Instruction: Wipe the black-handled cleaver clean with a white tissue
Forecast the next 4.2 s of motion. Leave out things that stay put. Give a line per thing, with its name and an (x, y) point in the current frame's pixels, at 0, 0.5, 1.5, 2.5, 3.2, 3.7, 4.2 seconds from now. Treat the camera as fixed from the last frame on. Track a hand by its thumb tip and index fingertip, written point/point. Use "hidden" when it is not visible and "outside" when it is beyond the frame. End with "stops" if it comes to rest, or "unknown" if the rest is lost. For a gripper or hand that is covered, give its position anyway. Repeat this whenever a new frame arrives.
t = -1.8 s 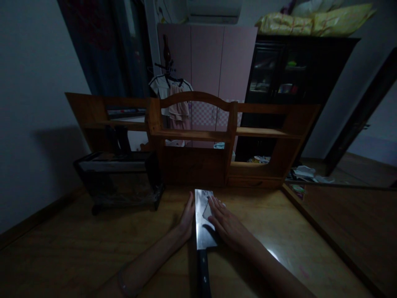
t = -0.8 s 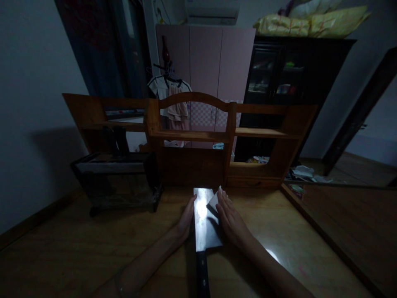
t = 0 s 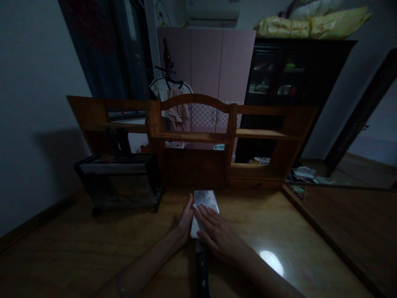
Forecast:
white tissue: (198, 223) (210, 215) hidden (200, 217) (216, 201) (199, 224) (215, 210)
right hand: (201, 235)/(195, 211) (212, 220)/(211, 201) unknown

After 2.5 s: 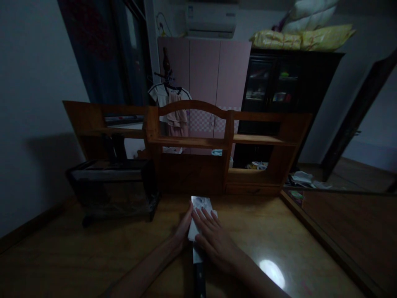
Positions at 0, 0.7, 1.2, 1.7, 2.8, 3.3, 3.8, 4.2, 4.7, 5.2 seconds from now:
black-handled cleaver: (198, 247) (200, 248) (197, 248) (198, 244) (194, 242) stops
white tissue: (197, 227) (214, 209) (196, 235) (212, 218) (201, 226) (193, 237) (192, 237) (201, 227) (197, 236) (193, 240)
right hand: (198, 239)/(195, 213) (217, 219)/(216, 199) (198, 247)/(193, 220) (210, 228)/(210, 208) (203, 236)/(201, 211) (196, 253)/(192, 220) (196, 249)/(188, 225) (205, 233)/(199, 212) (202, 245)/(195, 219) (198, 250)/(189, 227)

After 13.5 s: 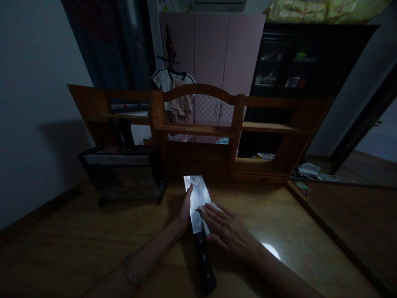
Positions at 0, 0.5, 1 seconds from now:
white tissue: (208, 219) (211, 212) (222, 210)
right hand: (207, 242)/(198, 215) (214, 224)/(207, 202) (232, 200)/(215, 199)

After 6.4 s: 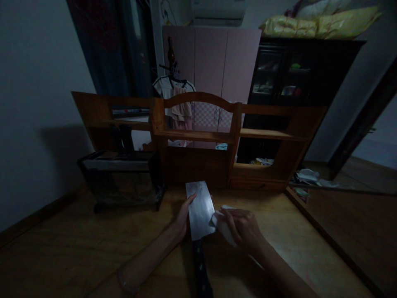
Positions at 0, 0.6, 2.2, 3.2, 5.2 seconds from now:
white tissue: (223, 225) (201, 221) (200, 223) hidden (197, 231)
right hand: (226, 216)/(218, 219) (208, 237)/(199, 215) (207, 238)/(199, 215) unknown

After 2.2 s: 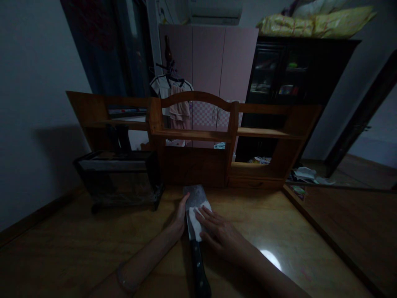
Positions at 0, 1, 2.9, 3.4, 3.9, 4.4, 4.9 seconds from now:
white tissue: (198, 221) hidden (194, 229) (194, 229) (207, 215) (196, 229) (197, 225)
left hand: (192, 195)/(200, 199) (192, 195)/(198, 197) (193, 194)/(202, 199) (193, 194)/(201, 200) (194, 194)/(203, 197) (197, 195)/(208, 204) (197, 193)/(210, 205)

